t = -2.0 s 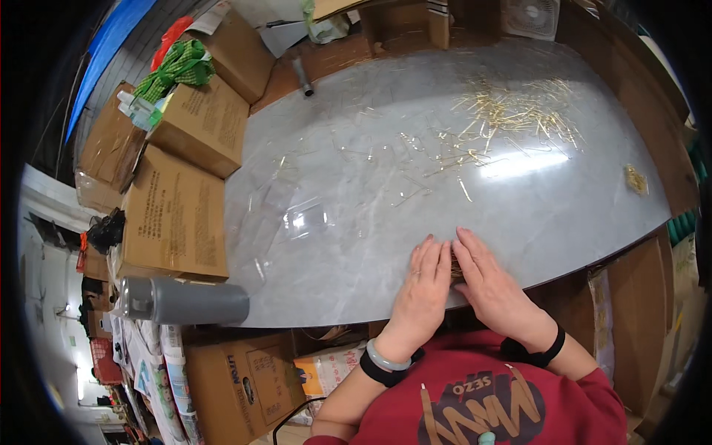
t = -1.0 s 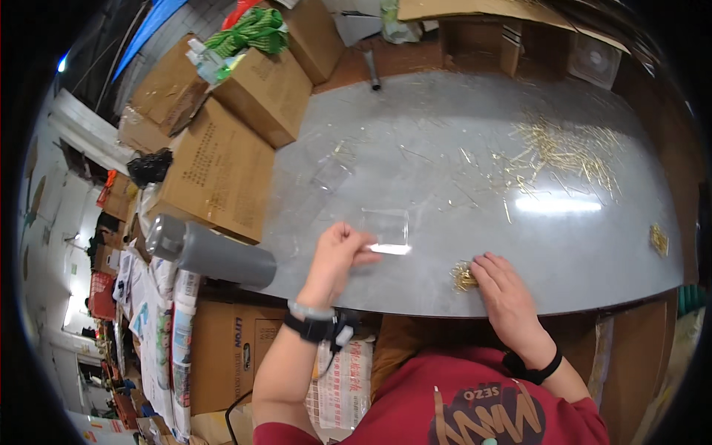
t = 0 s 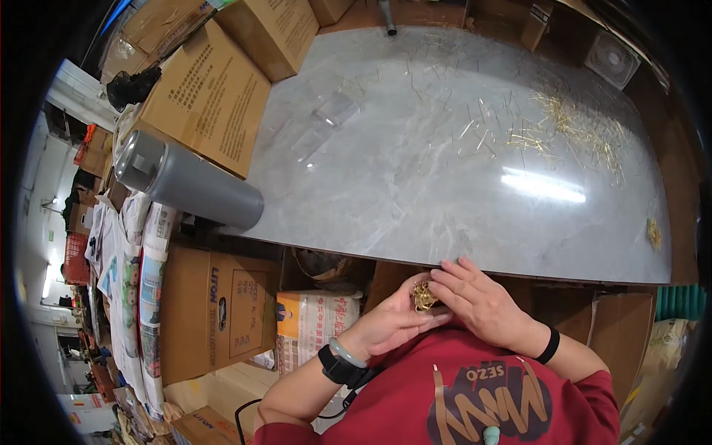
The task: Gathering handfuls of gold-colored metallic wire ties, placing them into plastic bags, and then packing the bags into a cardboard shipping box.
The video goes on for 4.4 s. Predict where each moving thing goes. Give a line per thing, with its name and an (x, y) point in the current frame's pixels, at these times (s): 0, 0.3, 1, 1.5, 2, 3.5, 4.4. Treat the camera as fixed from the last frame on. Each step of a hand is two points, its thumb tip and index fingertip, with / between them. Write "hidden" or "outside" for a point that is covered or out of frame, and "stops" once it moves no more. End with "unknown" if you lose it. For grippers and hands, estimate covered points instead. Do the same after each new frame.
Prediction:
clear plastic tray: (429, 298) (447, 265) (481, 232) (483, 231) (481, 232) (490, 224) (444, 167)
bundle of gold wire ties: (424, 296) (444, 267) (479, 224) (482, 226) (480, 227) (487, 226) (441, 169)
small bundle of gold wire ties: (486, 133) (486, 133) (486, 133) (486, 133) (486, 133) (464, 134) (499, 188)
left hand: (431, 312)/(436, 272) (448, 282)/(444, 234) (454, 253)/(457, 210) (457, 254)/(459, 214) (462, 255)/(460, 212) (473, 261)/(477, 226) (451, 255)/(458, 225)
right hand: (454, 306)/(436, 282) (465, 278)/(453, 252) (483, 267)/(492, 212) (498, 244)/(503, 234) (489, 233)/(490, 213) (469, 162)/(452, 124) (506, 222)/(507, 196)

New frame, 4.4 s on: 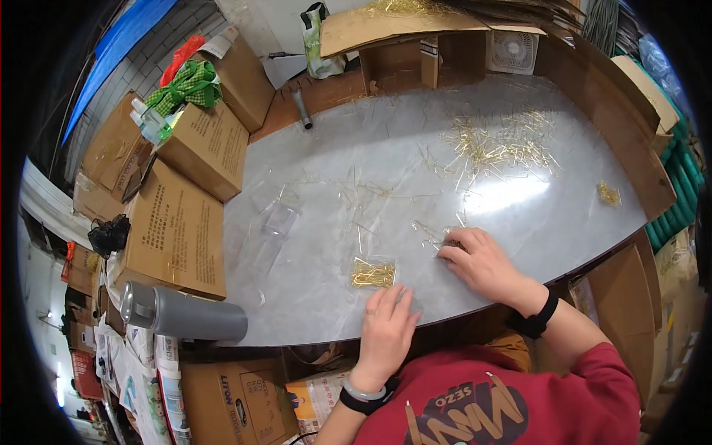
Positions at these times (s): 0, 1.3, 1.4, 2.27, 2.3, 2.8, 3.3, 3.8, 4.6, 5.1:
small bundle of gold wire ties: (438, 238) (450, 278) (454, 278) (440, 289) (437, 287) (457, 278) (450, 278) (453, 278) (439, 281) (442, 275)
left hand: (411, 315)/(407, 289) (449, 301)/(440, 259) (447, 301)/(441, 260) (419, 303)/(413, 269) (422, 303)/(415, 270) (442, 297)/(442, 263) (437, 297)/(441, 264) (434, 298)/(441, 266) (435, 299)/(425, 254) (427, 301)/(432, 267)
right hand: (452, 267)/(444, 245) (469, 286)/(463, 270) (471, 282)/(465, 260) (445, 300)/(440, 273) (445, 300)/(439, 274) (467, 295)/(463, 252) (469, 297)/(466, 272) (470, 294)/(463, 263) (456, 294)/(450, 264) (458, 293)/(455, 281)

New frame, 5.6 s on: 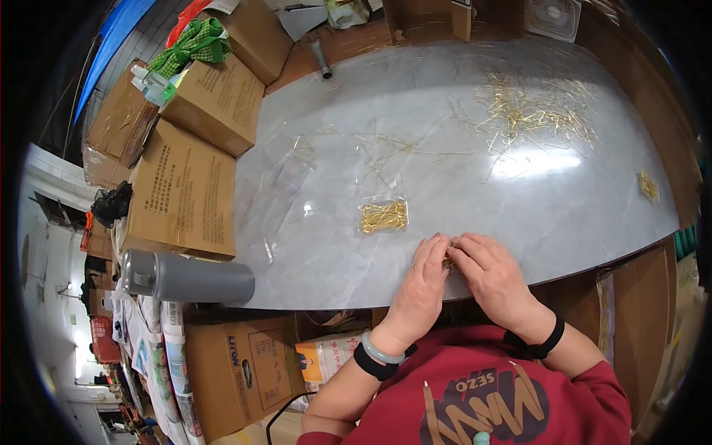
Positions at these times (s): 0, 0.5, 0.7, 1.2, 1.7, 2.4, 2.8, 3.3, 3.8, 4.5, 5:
clear plastic tray: (383, 215) (383, 215) (383, 215) (385, 215) (425, 333) (428, 286) (441, 259) (452, 256) (450, 262) stops
bundle of gold wire ties: (383, 216) (383, 216) (383, 216) (385, 216) (424, 334) (424, 290) (441, 259) (450, 257) stops
small bundle of gold wire ties: (448, 257) (443, 263) (441, 266) (449, 251) (446, 246) (420, 281) hidden hidden hidden hidden hidden
left hand: (442, 271)/(442, 235) (441, 276)/(438, 232) (433, 275)/(423, 229) (359, 222)/(354, 225) (404, 338)/(402, 341) (409, 300)/(409, 294) (435, 273)/(427, 235) (445, 273)/(436, 244) (429, 268)/(426, 241) (447, 282)/(444, 246) (435, 273)/(439, 246)
right hand: (468, 274)/(454, 246) (463, 275)/(445, 249) (465, 277)/(448, 253) (474, 260)/(465, 241) (471, 258)/(459, 239) (451, 293)/(433, 276) (455, 263)/(445, 241) (477, 256)/(473, 235) (481, 243)/(480, 239) (481, 266)/(489, 261) (458, 286)/(468, 241)

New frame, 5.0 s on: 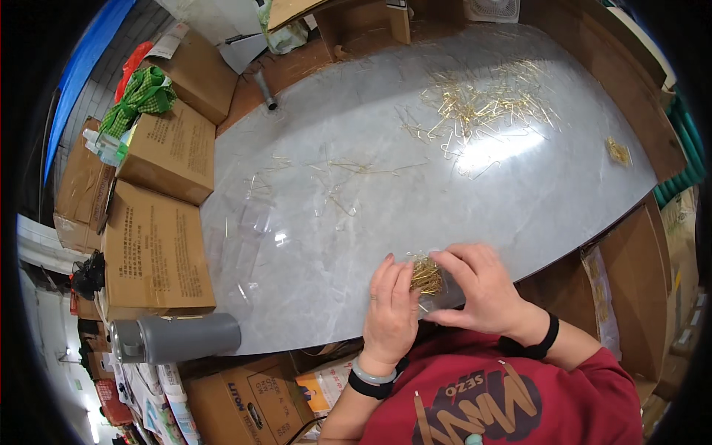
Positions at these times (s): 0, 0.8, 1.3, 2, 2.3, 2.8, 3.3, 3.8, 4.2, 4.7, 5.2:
clear plastic tray: (429, 279) (418, 269) (406, 283) (393, 289) (399, 281) (402, 282) (414, 272) (415, 272) (420, 268) (400, 281) (402, 282)
bundle of gold wire ties: (426, 277) (418, 269) (405, 282) (392, 286) (397, 279) (401, 281) (413, 271) (415, 271) (419, 267) (400, 278) (404, 280)
left hand: (412, 291)/(411, 264) (412, 293)/(393, 257) (413, 297)/(377, 256) (427, 303)/(359, 250) (423, 299)/(363, 250) (427, 299)/(376, 249) (424, 294)/(408, 257) (423, 295)/(412, 258) (424, 294)/(418, 259) (419, 301)/(357, 254) (420, 305)/(354, 252)
right hand: (438, 300)/(438, 255) (419, 283)/(416, 251) (401, 276)/(398, 256) (403, 300)/(401, 250) (412, 300)/(411, 243) (423, 290)/(416, 245) (448, 260)/(448, 248) (447, 277)/(446, 265) (442, 269)/(436, 248) (406, 280)/(410, 240) (411, 274)/(410, 243)

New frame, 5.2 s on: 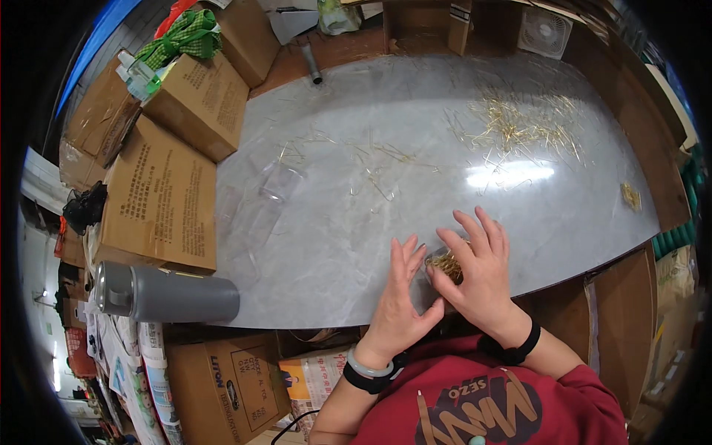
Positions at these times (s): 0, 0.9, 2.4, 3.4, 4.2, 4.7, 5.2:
clear plastic tray: (444, 269) (467, 257) (619, 220) (636, 203) stops
bundle of gold wire ties: (446, 267) (467, 257) (618, 219) (636, 203) stops
bunch of loose gold wire ties: (378, 164) (378, 164) (378, 164) (378, 164) (378, 164) (410, 193) (429, 227)
left hand: (439, 301)/(392, 235) (447, 285)/(433, 240) (437, 282)/(424, 235) (446, 282)/(434, 244) (462, 288)/(455, 268) (460, 279)/(450, 255) (447, 273)/(432, 240)
right hand: (438, 268)/(443, 237) (471, 269)/(472, 224) (609, 234)/(622, 217) (478, 167)/(472, 125) (288, 137)/(288, 117) (402, 209)/(375, 190) (467, 263)/(444, 224)

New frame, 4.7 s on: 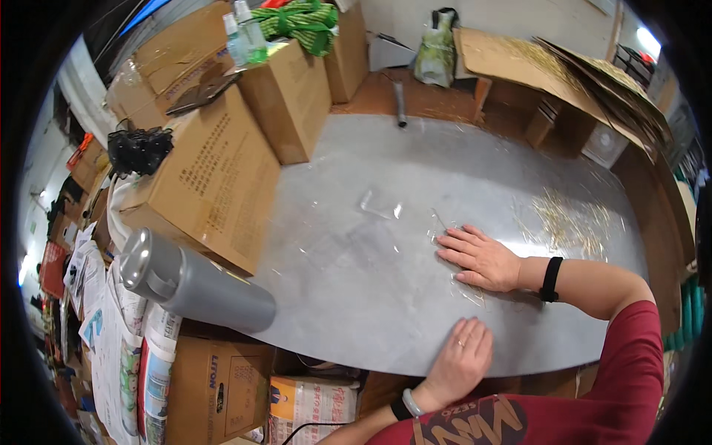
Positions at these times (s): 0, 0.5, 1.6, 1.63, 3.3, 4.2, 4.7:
bunch of loose gold wire ties: (456, 261) (464, 297) (473, 295) (474, 295) (476, 314) (476, 325) (475, 337)
left hand: (487, 350)/(488, 329) (478, 343)/(478, 313) (496, 367)/(496, 322) (497, 366)/(498, 322) (468, 354)/(474, 319) (482, 357)/(481, 315) (485, 354)/(496, 322)
right hand: (456, 278)/(436, 253) (495, 338)/(487, 301) (533, 330)/(549, 287) (523, 336)/(542, 290) (491, 299)/(473, 278) (509, 347)/(505, 321) (515, 352)/(517, 333)

